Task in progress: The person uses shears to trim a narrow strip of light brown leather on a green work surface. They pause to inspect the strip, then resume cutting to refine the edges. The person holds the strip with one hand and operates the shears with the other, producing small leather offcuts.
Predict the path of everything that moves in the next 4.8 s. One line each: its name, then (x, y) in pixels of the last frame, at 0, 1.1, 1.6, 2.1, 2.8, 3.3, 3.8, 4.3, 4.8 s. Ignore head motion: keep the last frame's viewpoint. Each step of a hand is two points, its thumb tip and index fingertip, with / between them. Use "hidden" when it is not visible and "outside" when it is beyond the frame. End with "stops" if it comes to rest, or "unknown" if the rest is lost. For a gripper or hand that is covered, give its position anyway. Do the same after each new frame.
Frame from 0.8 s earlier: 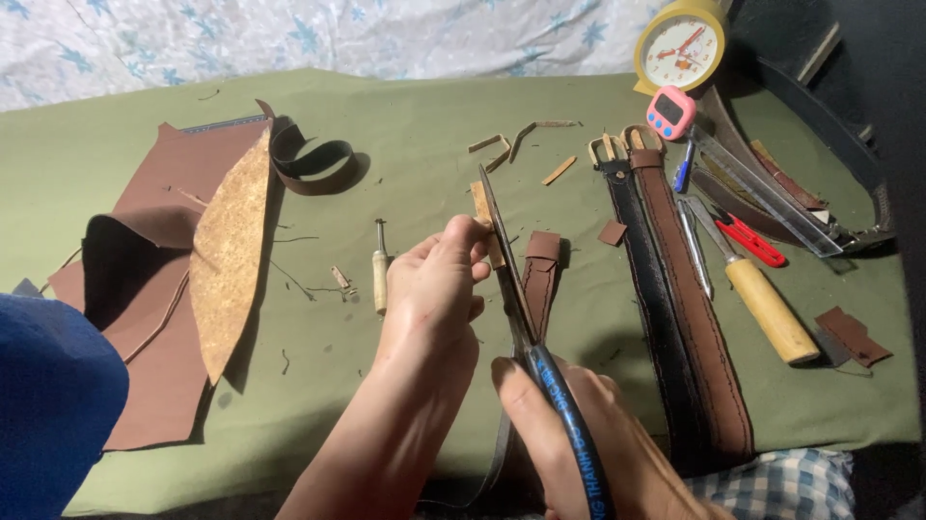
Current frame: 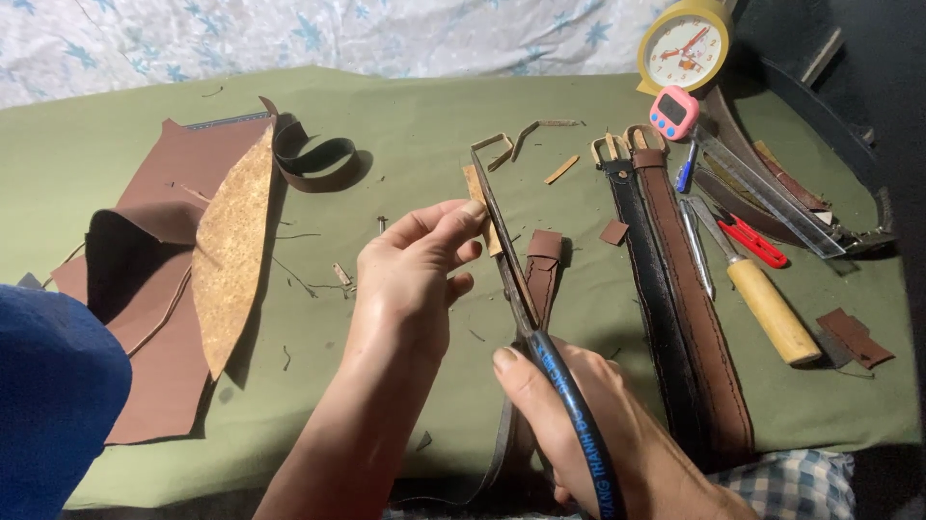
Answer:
large shears with black and blue handles: (531, 332) (526, 341) (530, 348) (526, 349) (526, 353) (525, 355) (526, 358) (525, 347) (524, 350)
narrow light brown leather strip: (482, 211) (472, 217) (468, 224) (483, 248) (484, 247) (481, 247) (477, 250) (488, 252) (488, 253)
left hand: (480, 206)/(473, 214) (464, 200)/(463, 200) (457, 212)/(455, 208) (466, 230)/(479, 234) (472, 232)/(480, 234) (471, 223)/(473, 229) (458, 225)/(464, 227) (472, 228)/(479, 230) (478, 231)/(483, 228)
right hand: (498, 355)/(548, 414) (494, 358)/(555, 421) (496, 374)/(568, 448) (511, 416)/(541, 419) (524, 472)/(505, 384) (549, 485)/(511, 387) (541, 494)/(508, 394) (456, 352)/(501, 355) (519, 425)/(516, 404)

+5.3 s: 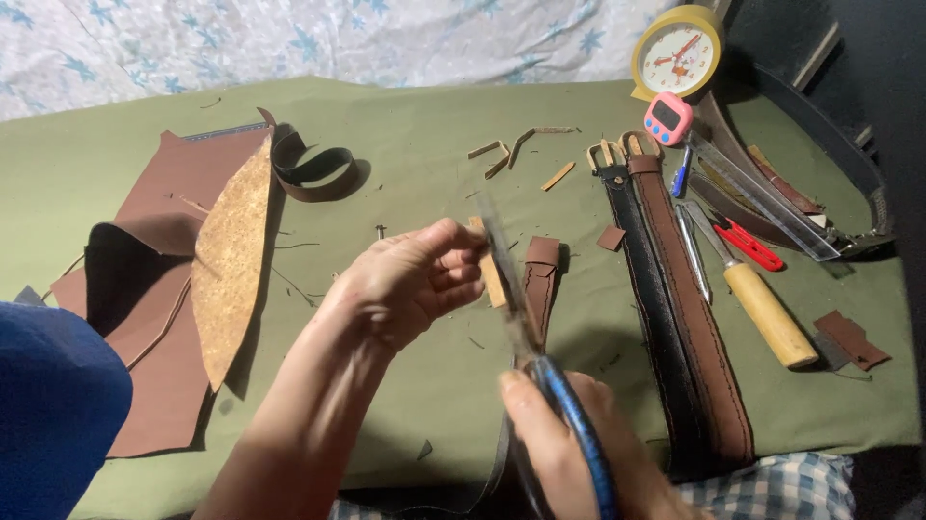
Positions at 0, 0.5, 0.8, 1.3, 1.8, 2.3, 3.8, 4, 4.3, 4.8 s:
large shears with black and blue handles: (532, 357) (652, 328) (776, 273) (761, 268) (771, 279) (779, 276) stops
narrow light brown leather strip: (488, 263) (474, 316) (495, 344) (469, 343) (466, 294) (492, 210) (524, 221) (567, 221) (521, 249) (525, 295)
left hand: (477, 244)/(484, 247) (463, 297)/(468, 289) (491, 318)/(490, 319) (472, 316)/(472, 316) (463, 284)/(468, 283) (483, 198)/(496, 209) (510, 245)/(524, 238) (546, 241)/(555, 252) (501, 257)/(518, 269) (497, 308)/(508, 310)
right hand: (510, 405)/(522, 414) (628, 351)/(653, 379) (758, 301)/(803, 322) (765, 293)/(791, 298) (785, 298)/(807, 276) (531, 235)/(515, 205) unknown

